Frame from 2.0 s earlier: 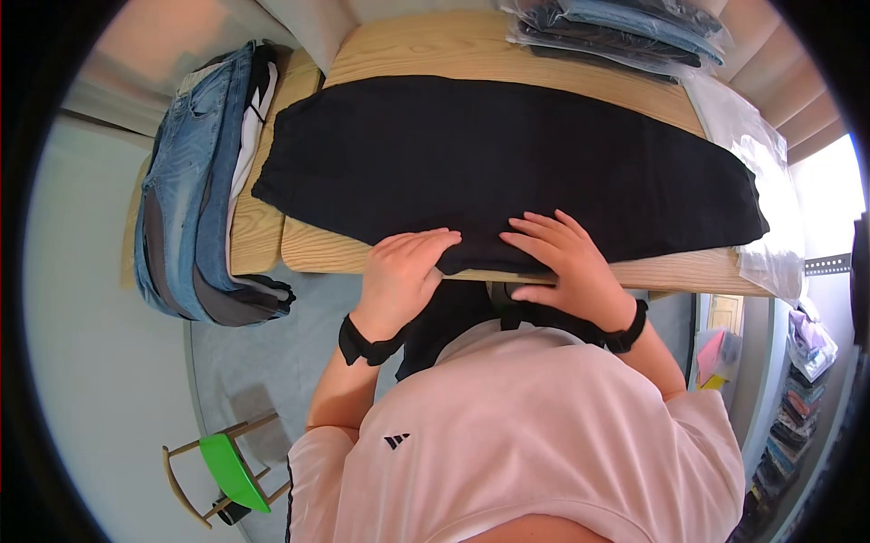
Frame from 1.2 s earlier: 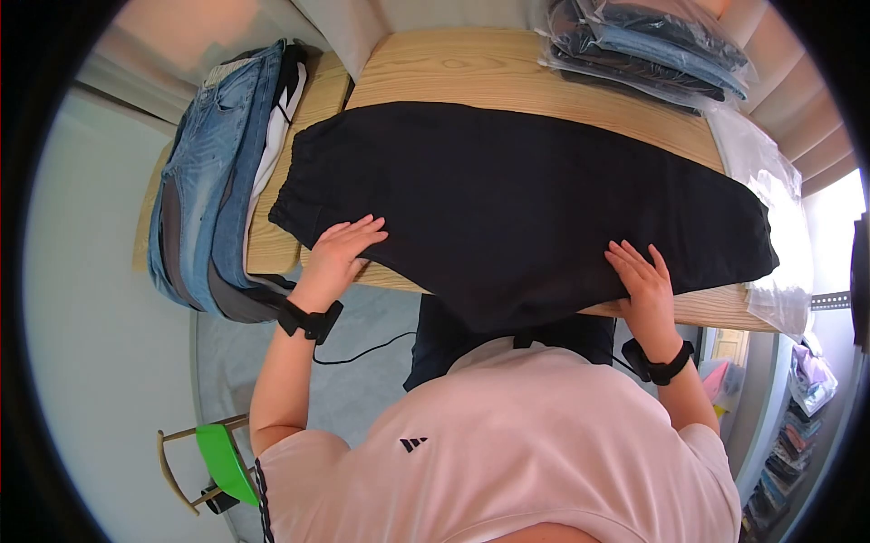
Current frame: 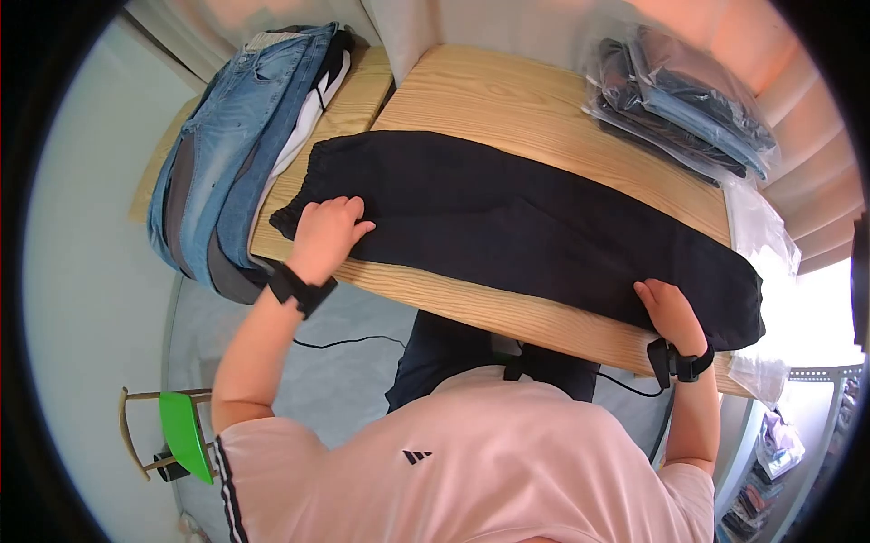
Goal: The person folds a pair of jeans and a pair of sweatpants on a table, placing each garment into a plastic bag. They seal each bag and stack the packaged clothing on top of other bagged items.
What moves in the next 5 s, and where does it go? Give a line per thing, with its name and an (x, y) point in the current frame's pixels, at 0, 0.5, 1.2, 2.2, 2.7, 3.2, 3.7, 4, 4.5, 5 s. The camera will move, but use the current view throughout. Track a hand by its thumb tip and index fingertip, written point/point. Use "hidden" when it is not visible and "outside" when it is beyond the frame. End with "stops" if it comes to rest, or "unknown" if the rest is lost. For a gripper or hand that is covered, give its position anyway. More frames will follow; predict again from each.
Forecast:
black sweatpants: (514, 228) (540, 227) (571, 249) (523, 232) (502, 223) (486, 225) (498, 226) (499, 222) (625, 273) (591, 254)
left hand: (366, 229)/(355, 221) (538, 307)/(562, 261) unknown
right hand: (639, 285)/(644, 296) (639, 289)/(646, 299) (747, 329)/(762, 341) (584, 277)/(599, 223) (562, 276)/(548, 234) (554, 287)/(533, 247) (511, 293)/(524, 247) (507, 301)/(520, 251) (504, 291)/(506, 271) (580, 378)/(576, 367)

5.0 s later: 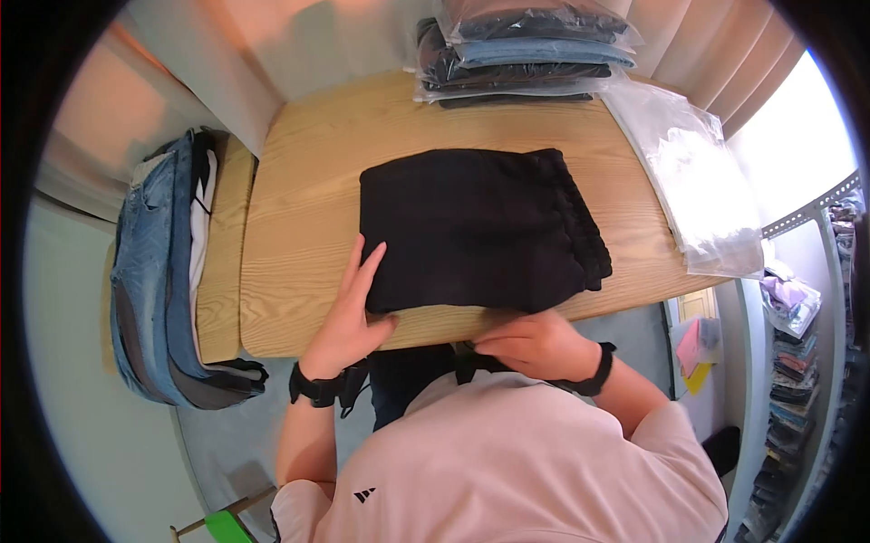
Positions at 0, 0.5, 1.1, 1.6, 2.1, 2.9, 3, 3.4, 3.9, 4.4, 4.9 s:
clear plastic bag: (687, 174) (687, 174) (687, 174) (696, 169) (694, 170) (750, 194) (713, 165) (484, 221) (495, 261) (489, 238) (481, 244)
left hand: (390, 316)/(386, 245) (393, 301)/(392, 241) (396, 308)/(435, 261) (393, 312)/(434, 262) (393, 312)/(433, 263) (391, 311)/(429, 262) (394, 311)/(430, 262) (312, 269)/(338, 221) (381, 265)/(392, 216) (349, 273)/(323, 213) (361, 259)/(350, 216)
right hand: (498, 357)/(485, 350) (602, 236)/(566, 204) (563, 270)/(560, 228) (674, 213)/(679, 214) (672, 208)/(680, 208) (811, 189)/(799, 171) (796, 166)/(774, 139) (385, 329)/(387, 325) (598, 248)/(603, 222) (628, 155)/(624, 128) (606, 156)/(593, 149)

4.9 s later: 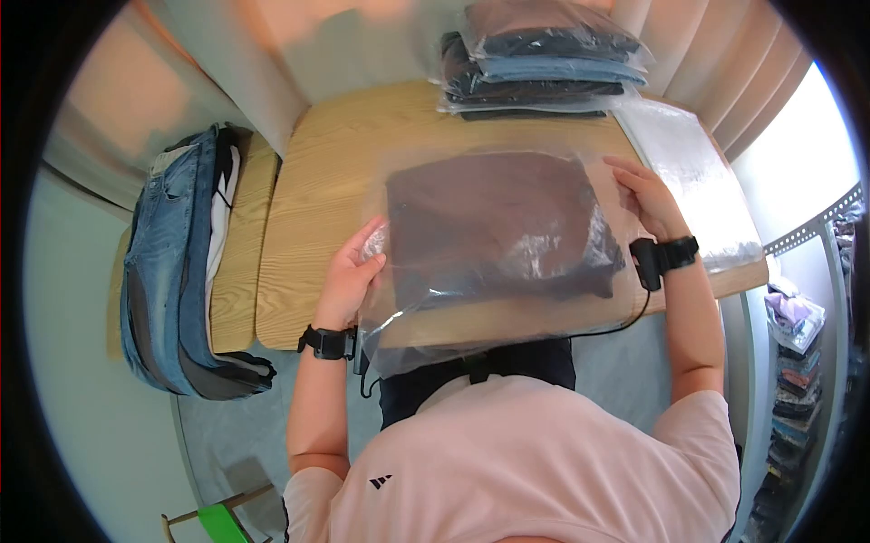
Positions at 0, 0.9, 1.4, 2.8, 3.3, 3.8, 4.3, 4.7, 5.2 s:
black sweatpants: (496, 227) (496, 227) (496, 227) (592, 289) (659, 239) (659, 220) (663, 234) (657, 236) (648, 235)
clear plastic bag: (496, 251) (317, 200) (352, 233) (352, 233) (353, 238) (359, 212) (366, 217) stops
left hand: (383, 256)/(375, 216) (243, 243)/(229, 223) (229, 315)/(221, 290) (519, 371)/(559, 349) (317, 373)/(317, 342) (384, 319)/(377, 305) (368, 338)/(363, 334) (363, 330)/(360, 328) (373, 335)/(395, 308)
right hand: (617, 170)/(605, 163) (402, 87)/(410, 81) (622, 222)/(614, 226) (672, 310)/(660, 296) (733, 278)/(710, 251) (746, 262)/(715, 234) (743, 271)/(713, 247) (738, 272)/(708, 248) (730, 270)/(700, 248)

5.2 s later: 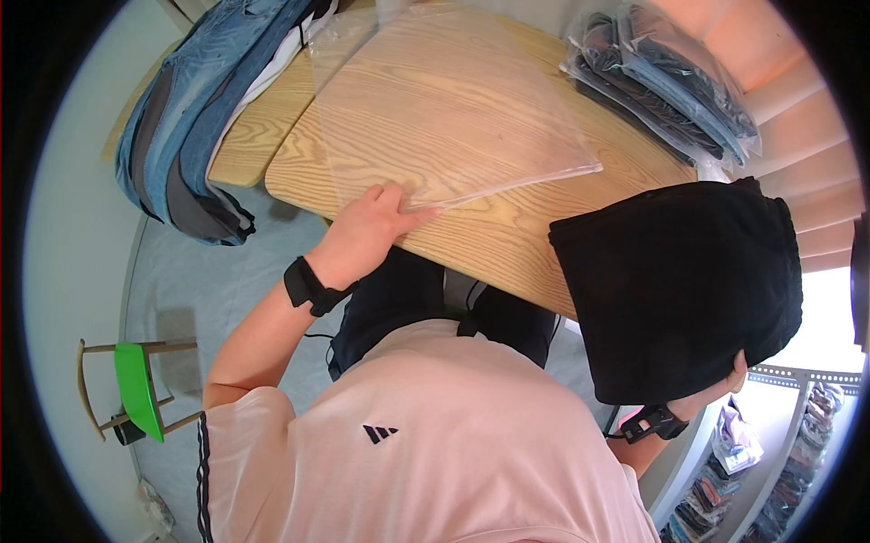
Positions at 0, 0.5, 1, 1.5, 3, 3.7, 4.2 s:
black sweatpants: (680, 285) (645, 263) (667, 271) (675, 301) (471, 232) (453, 219) (461, 152)
clear plastic bag: (442, 115) (443, 97) (437, 103) (448, 94) (471, 66) (441, 77) (427, 84)
left hand: (398, 228)/(437, 212) (396, 196)/(430, 165) (417, 203)/(460, 184) (463, 191)/(521, 174) (391, 136)/(423, 68) (321, 178)/(332, 122) (325, 203)/(335, 159)
right hand: (743, 353)/(724, 321) (730, 323)/(707, 290) (746, 334)/(723, 302) (745, 365)/(728, 335) (564, 219)/(528, 214) (523, 156)/(500, 163) (537, 113)/(519, 116)

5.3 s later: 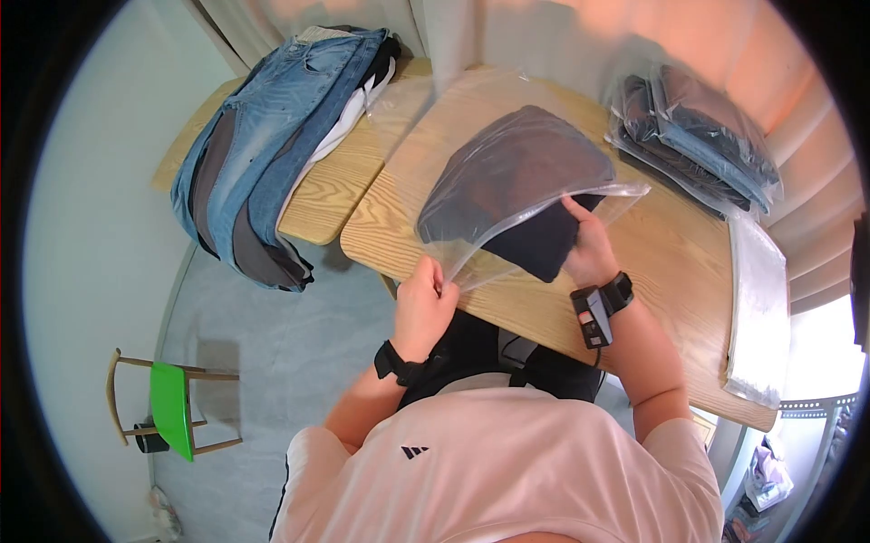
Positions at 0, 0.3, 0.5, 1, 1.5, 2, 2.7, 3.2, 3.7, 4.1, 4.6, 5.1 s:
black sweatpants: (517, 190) (487, 179) (476, 172) (435, 128) (465, 134) (446, 135) (448, 144) (446, 118) (476, 111) (504, 105) (531, 161) (524, 200)
clear plastic bag: (483, 170) (486, 171) (481, 179) (453, 190) (463, 204) (455, 212) (451, 236) (447, 59) (484, 23) outside (538, 213) (514, 298)
left hand: (446, 282)/(437, 280) (452, 304)/(440, 306) (437, 314)/(424, 316) (403, 347)/(386, 351) (373, 362)/(357, 366) (369, 370)/(356, 374) (324, 356)/(314, 364) (224, 8)/(240, 14) unknown
right hand: (563, 194)/(546, 192) (506, 199)/(497, 204) (481, 193)/(473, 202) (426, 140)/(425, 151) (445, 151)/(443, 155) (419, 162)/(418, 181) (592, 313)/(587, 289) outside/(657, 11) unknown

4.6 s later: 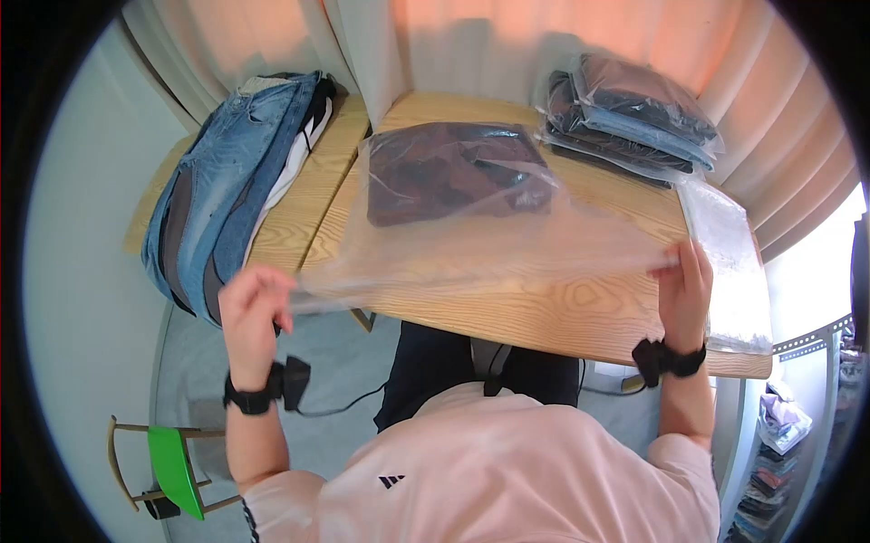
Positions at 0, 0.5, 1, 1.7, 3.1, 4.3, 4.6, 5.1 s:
black sweatpants: (455, 172) (460, 211) (460, 211) (467, 228) (457, 245) (461, 237) (471, 239) (511, 231)
clear plastic bag: (462, 217) (464, 303) (470, 280) (470, 230) (463, 239) (465, 233) (472, 234) (515, 228)
left hand: (272, 287)/(282, 284) (288, 372)/(275, 324) (365, 327)/(386, 307) (341, 237)/(355, 280) (339, 285)/(349, 303) (431, 294)/(452, 249) (405, 287)/(420, 240) (457, 83)/(457, 94)
right hand: (692, 239)/(674, 245) (633, 320)/(635, 275) (580, 296)/(553, 277) (587, 229)/(581, 259) (499, 277)/(496, 249) (492, 264)/(493, 231) (548, 270)/(546, 239) (594, 180)/(581, 187)

